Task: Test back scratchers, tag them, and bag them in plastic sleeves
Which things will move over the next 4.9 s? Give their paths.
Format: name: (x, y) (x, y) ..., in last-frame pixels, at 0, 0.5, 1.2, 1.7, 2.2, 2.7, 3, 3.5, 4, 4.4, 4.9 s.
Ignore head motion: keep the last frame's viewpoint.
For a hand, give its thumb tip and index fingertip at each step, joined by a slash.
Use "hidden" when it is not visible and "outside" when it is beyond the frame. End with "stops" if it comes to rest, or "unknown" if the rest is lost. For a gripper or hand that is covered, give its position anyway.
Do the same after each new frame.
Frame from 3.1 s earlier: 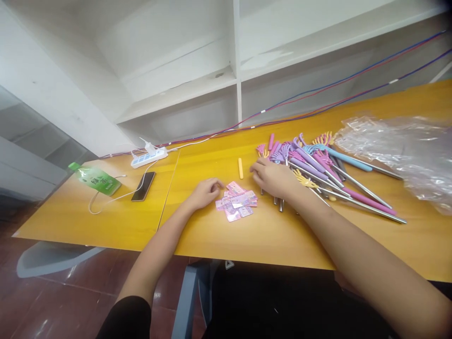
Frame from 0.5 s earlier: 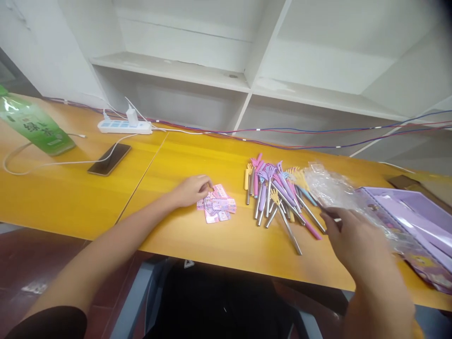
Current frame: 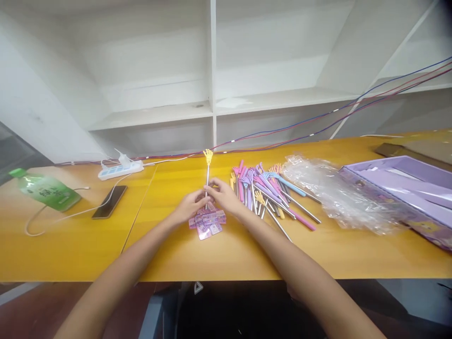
yellow handle grip: (232, 185) (229, 186) (210, 193) (206, 190) (201, 202) (189, 222) (191, 215) (194, 205) (201, 203) stops
yellow-claw telescopic back scratcher: (208, 179) (197, 176) (193, 173) (189, 172) (179, 178) (190, 181) (222, 188) (236, 184) stops
left hand: (211, 198)/(210, 201) (204, 197)/(200, 206) (200, 197)/(202, 205) (199, 196)/(201, 202) (190, 190)/(194, 198) (195, 192)/(194, 201) (213, 210)/(206, 216) (199, 205)/(198, 191) (207, 204)/(210, 199) (207, 205)/(210, 199) (209, 208)/(210, 206)
right hand: (202, 187)/(208, 190) (229, 187)/(233, 186) (211, 195)/(213, 197) (210, 191)/(208, 192) (202, 205)/(196, 200) (197, 207)/(200, 215) (211, 189)/(210, 197) (231, 176)/(231, 185) (231, 175)/(230, 185) (227, 177)/(226, 187) (225, 177)/(222, 189)

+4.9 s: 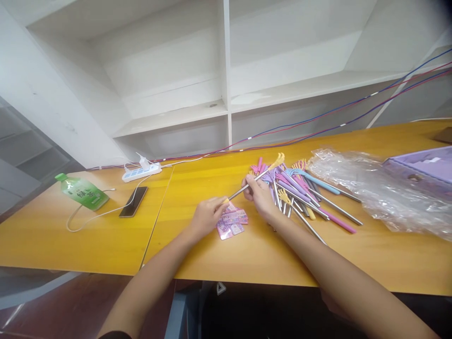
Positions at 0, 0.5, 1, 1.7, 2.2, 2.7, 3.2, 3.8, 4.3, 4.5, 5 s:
yellow handle grip: (222, 204) (222, 203) (223, 202) (218, 198) (206, 190) (197, 191) (199, 192) (202, 194) (205, 196) stops
yellow-claw telescopic back scratcher: (256, 180) (257, 178) (258, 179) (256, 176) (243, 182) (238, 186) (238, 187) (237, 190) (237, 192) stops
left hand: (230, 206)/(230, 205) (227, 203)/(230, 205) (227, 203)/(230, 202) (224, 199)/(225, 195) (204, 184)/(201, 186) (189, 184)/(190, 188) (191, 186)/(192, 190) (194, 187)/(195, 191) (198, 188)/(199, 193) (198, 189)/(200, 194) (200, 192)/(202, 196)
right hand: (246, 174)/(244, 186) (245, 177)/(239, 189) (245, 177)/(241, 191) (258, 167)/(251, 177) (257, 168)/(262, 168) (244, 186)/(251, 186) (243, 188)/(250, 189) (241, 189)/(248, 191) (238, 192)/(245, 193) stops

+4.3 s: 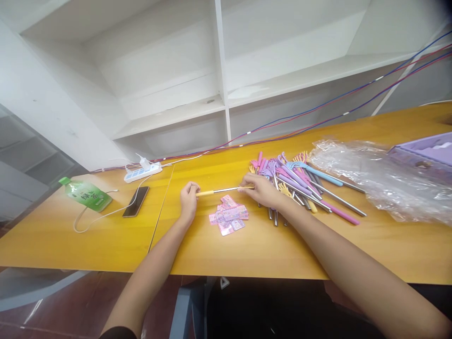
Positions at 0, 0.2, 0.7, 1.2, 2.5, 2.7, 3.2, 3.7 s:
yellow handle grip: (205, 193) (206, 194) (207, 195) (209, 196) (209, 193) (210, 193) (208, 196) (220, 195)
left hand: (197, 186)/(199, 191) (198, 187)/(199, 191) (200, 189)/(201, 193) (202, 191)/(203, 195) (201, 185)/(201, 189) (202, 186)/(202, 190) (200, 187)/(202, 193) (223, 197)/(221, 196)
right hand: (237, 189)/(244, 189) (236, 189)/(243, 190) (238, 190)/(242, 191) (237, 192)/(241, 192) (235, 184)/(240, 186) (237, 179)/(241, 185) (229, 199)/(236, 202) (239, 178)/(248, 170)

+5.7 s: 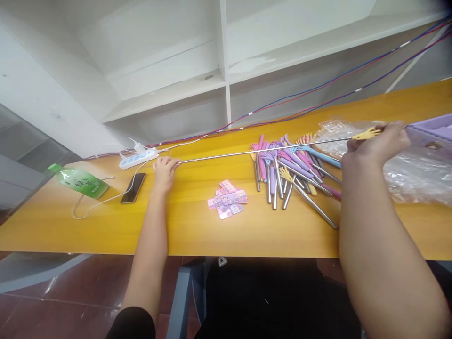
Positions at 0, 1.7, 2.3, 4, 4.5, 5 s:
yellow handle grip: (165, 165) (191, 166) (198, 166) (184, 161) (195, 166) (197, 167)
yellow-claw telescopic back scratcher: (277, 148) (226, 165) (230, 161) (247, 147) (231, 161) (232, 166)
left hand: (179, 163)/(182, 162) (194, 160)/(191, 164) (200, 163)/(202, 164) (185, 157)/(183, 161) (198, 162)/(196, 164) (200, 165)/(199, 165)
right hand: (391, 124)/(381, 127) (233, 164)/(239, 166) (241, 156)/(245, 158) unknown

